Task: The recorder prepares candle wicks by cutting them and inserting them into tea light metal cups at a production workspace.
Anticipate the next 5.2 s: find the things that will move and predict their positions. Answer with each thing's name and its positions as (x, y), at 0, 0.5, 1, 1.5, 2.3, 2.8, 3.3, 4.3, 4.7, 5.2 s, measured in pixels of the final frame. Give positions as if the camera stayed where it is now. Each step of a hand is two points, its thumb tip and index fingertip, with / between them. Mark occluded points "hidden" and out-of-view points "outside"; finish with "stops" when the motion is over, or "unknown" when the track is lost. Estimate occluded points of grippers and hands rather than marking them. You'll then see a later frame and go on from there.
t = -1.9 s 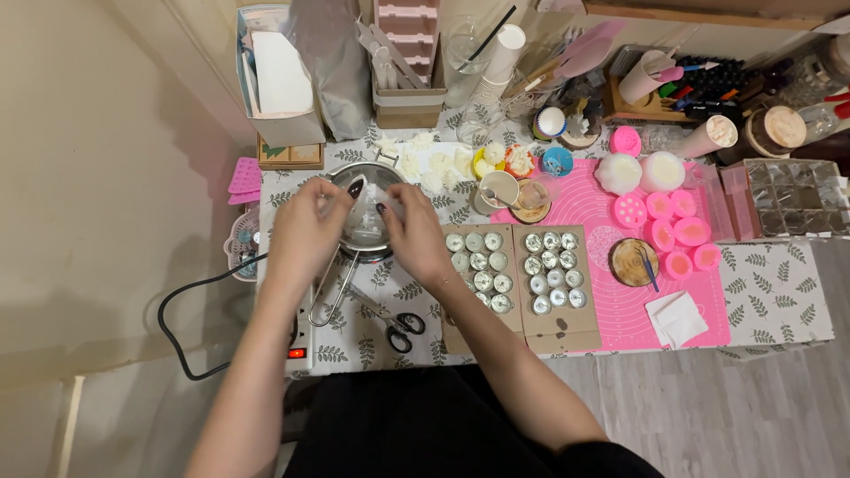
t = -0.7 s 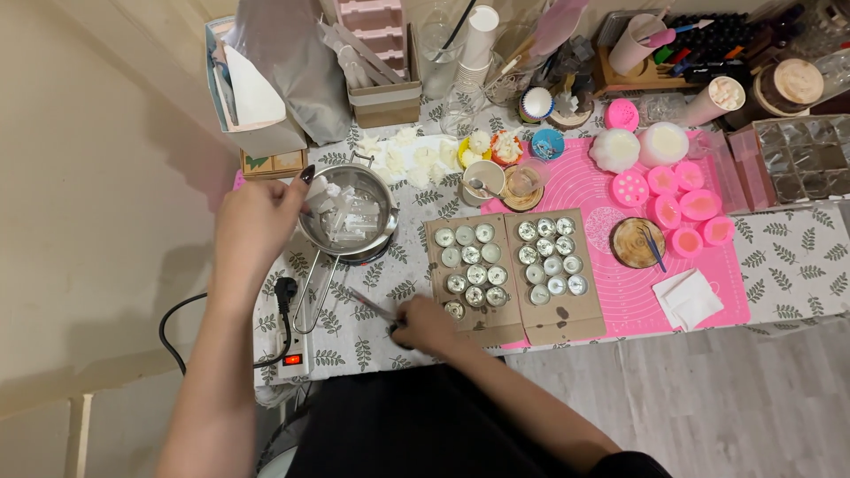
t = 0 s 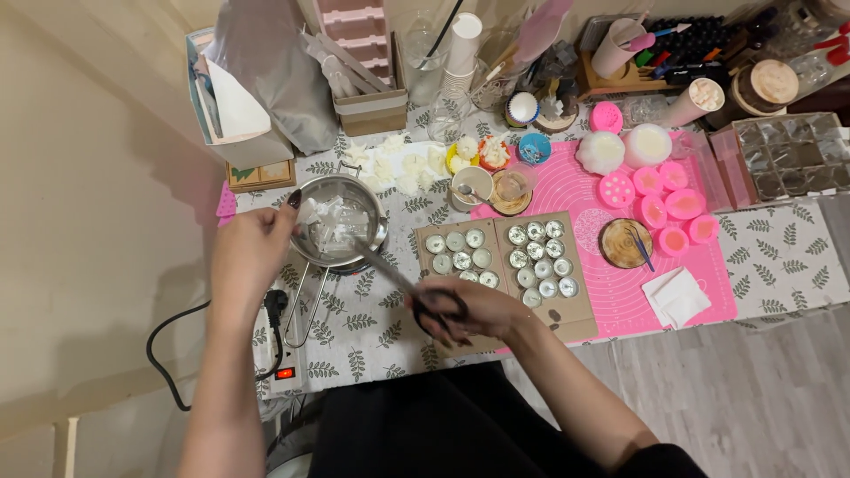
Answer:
black-handled scissors: (413, 291) (371, 255) (363, 265) (357, 273) (355, 269) (373, 273) (392, 345) (373, 333) stops
translucent wax stick: (308, 210) (314, 209) (312, 215) (316, 224) (310, 216) (294, 211) (263, 217) (325, 236) (321, 215) (329, 209)
left hand: (291, 205)/(294, 232) (298, 202)/(298, 229) (297, 212)/(298, 234) (303, 222)/(302, 245) (295, 214)/(298, 234) (272, 232)/(274, 228) (237, 231)/(258, 246) (315, 247)/(317, 237) (313, 229)/(310, 210) (316, 209)/(309, 210)
right hand: (424, 306)/(410, 311) (381, 246)/(360, 270) (372, 252)/(353, 273) (368, 270)/(350, 288) (360, 273)/(345, 287) (376, 306)/(383, 290) (413, 366)/(406, 345) (350, 272)/(349, 231) (345, 227)/(337, 210) (340, 213)/(344, 203)

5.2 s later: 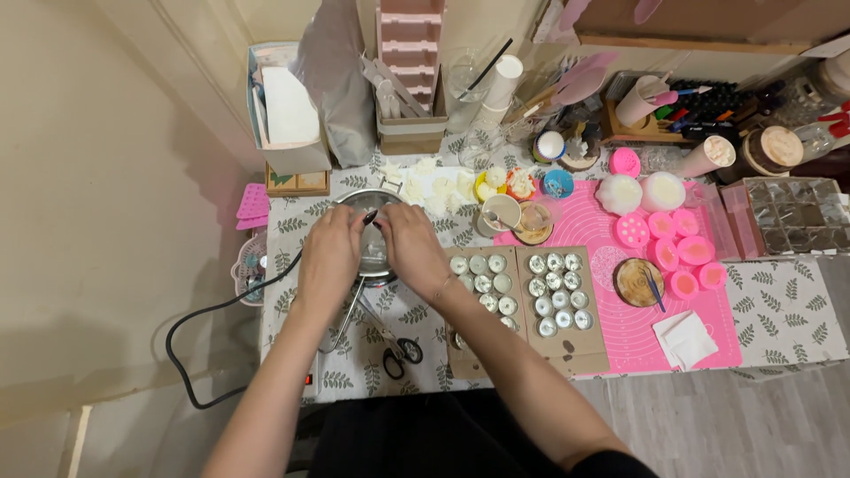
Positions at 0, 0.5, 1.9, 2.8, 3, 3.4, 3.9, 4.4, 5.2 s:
white paper tissue: (685, 340) (685, 340) (685, 340) (685, 340) (685, 340) (685, 340) (685, 340) (635, 341) (674, 342)
left hand: (359, 217)/(350, 217) (353, 218)/(348, 223) (338, 221)/(333, 205) (363, 211)/(360, 202) (365, 229)/(371, 184) (475, 255)/(460, 197) (646, 244)/(618, 203) (439, 304)/(412, 282) (401, 348)/(384, 331)
right hand: (381, 223)/(384, 213) (386, 222)/(387, 212) (389, 217)/(382, 213) (381, 233)/(375, 203) (405, 256)/(397, 204) (490, 266)/(459, 222) (652, 318)/(660, 308) (655, 336)/(663, 331) (561, 329)/(568, 312)

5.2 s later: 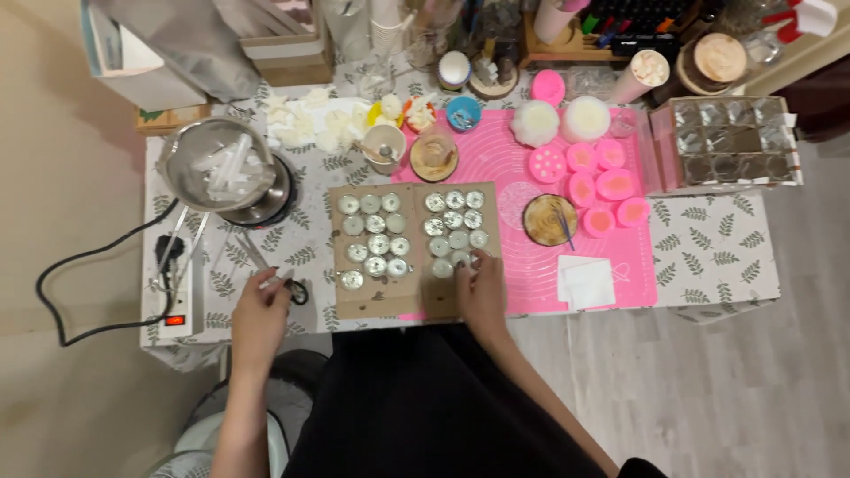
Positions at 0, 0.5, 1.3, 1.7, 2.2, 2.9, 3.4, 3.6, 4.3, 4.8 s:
white paper tissue: (586, 281) (586, 281) (586, 281) (586, 281) (586, 281) (586, 281) (586, 281) (586, 281) (586, 281) (565, 284)
left hand: (282, 290)/(271, 274) (329, 295)/(323, 280) (346, 299)/(336, 281) (337, 301)/(328, 287) (312, 296)/(309, 286) (311, 295)/(308, 288) (319, 303)/(312, 290) (300, 300)/(302, 292) (343, 274)/(329, 250) (453, 275)/(447, 258)
right hand: (463, 270)/(475, 254) (405, 306)/(402, 300) (377, 296)/(364, 298) (378, 295)/(364, 296) (372, 293)/(359, 293) (373, 285)/(362, 283) (374, 296)/(370, 300) (377, 303)/(374, 300) (547, 298)/(540, 290) (577, 298)/(585, 292)

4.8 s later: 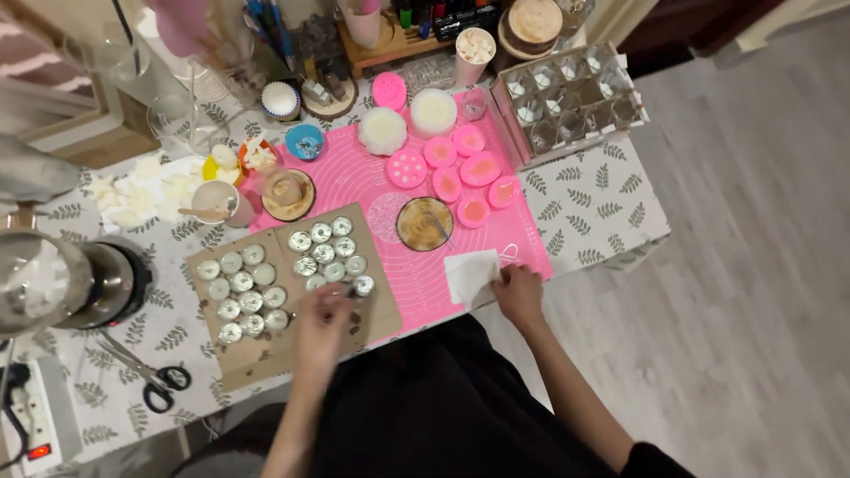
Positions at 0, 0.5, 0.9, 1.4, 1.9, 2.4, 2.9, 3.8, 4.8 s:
white paper tissue: (473, 275) (466, 275) (440, 260) (442, 280) (476, 277) (520, 260) (556, 237) hidden (588, 219)
left hand: (347, 303)/(340, 287) (455, 281)/(451, 280) (427, 264)/(427, 264) (436, 266)/(432, 268) (443, 272)/(448, 280) (433, 271)/(437, 257) (348, 229)/(319, 199) (592, 184)/(580, 143) (545, 197)/(523, 146)
right hand: (494, 283)/(502, 274) (478, 261)/(476, 259) (455, 260)/(446, 257) (458, 264)/(443, 263) (490, 269)/(474, 263) (533, 260)/(521, 259) (578, 218)/(583, 219) (592, 226)/(586, 226) (572, 200)/(568, 201)

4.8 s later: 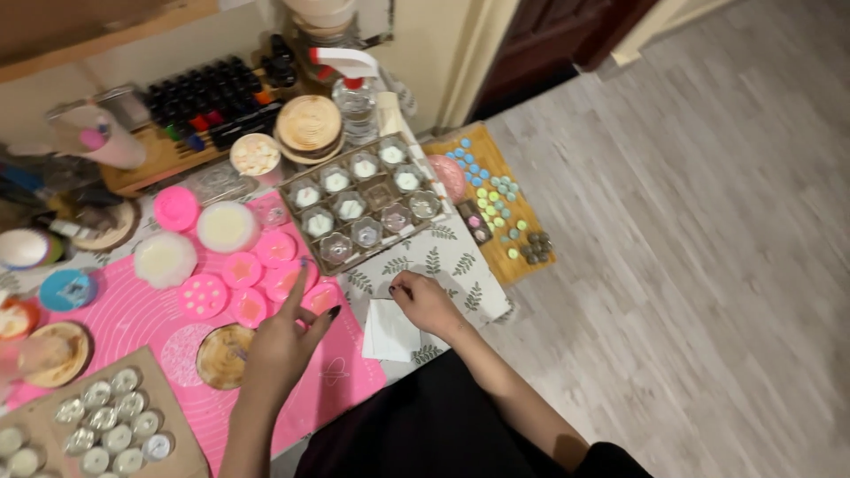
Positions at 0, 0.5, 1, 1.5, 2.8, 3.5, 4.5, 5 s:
blue-handled spatula with white tip: hidden hidden hidden hidden hidden hidden (206, 54) (531, 264)
left hand: (332, 317)/(304, 262) (355, 308)/(319, 250) (498, 265)/(462, 218) (502, 230)/(498, 245) (490, 264)/(466, 236) (187, 419)/(126, 430) (164, 365)/(140, 345) (491, 262)/(475, 236)
right hand: (396, 290)/(397, 288) (444, 299)/(441, 296) (551, 263)/(546, 262) (560, 248)/(548, 253) (527, 237)/(518, 236) (287, 265)/(284, 258) (253, 61)/(246, 52) (576, 286)/(552, 273)

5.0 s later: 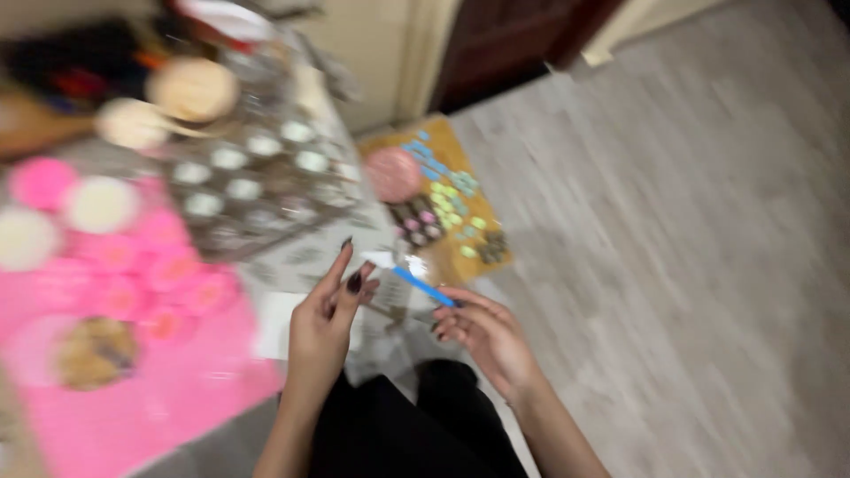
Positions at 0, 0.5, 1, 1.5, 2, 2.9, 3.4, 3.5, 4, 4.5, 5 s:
blue-handled spatula with white tip: (416, 281) (540, 273) (502, 241) (500, 249) (484, 237) (472, 231) (466, 231) (465, 231) (467, 231) (470, 223) (474, 235)
left hand: (353, 281)/(349, 250) (536, 267)/(532, 256) (457, 238)/(468, 244) (450, 226)/(461, 230) (473, 252)/(458, 240) (475, 244)/(456, 227) (474, 243)/(452, 228) (474, 242)/(452, 228) (465, 241)/(450, 228) stops
right hand: (461, 308)/(441, 293) (558, 283)/(550, 274) (504, 245)/(504, 242) (501, 251)/(500, 249) (487, 232)/(484, 230) (479, 231)/(471, 229) (472, 232)/(465, 229) (472, 231)/(465, 229) (473, 232)/(466, 228) (473, 221)/(474, 224) (480, 237)/(476, 234)

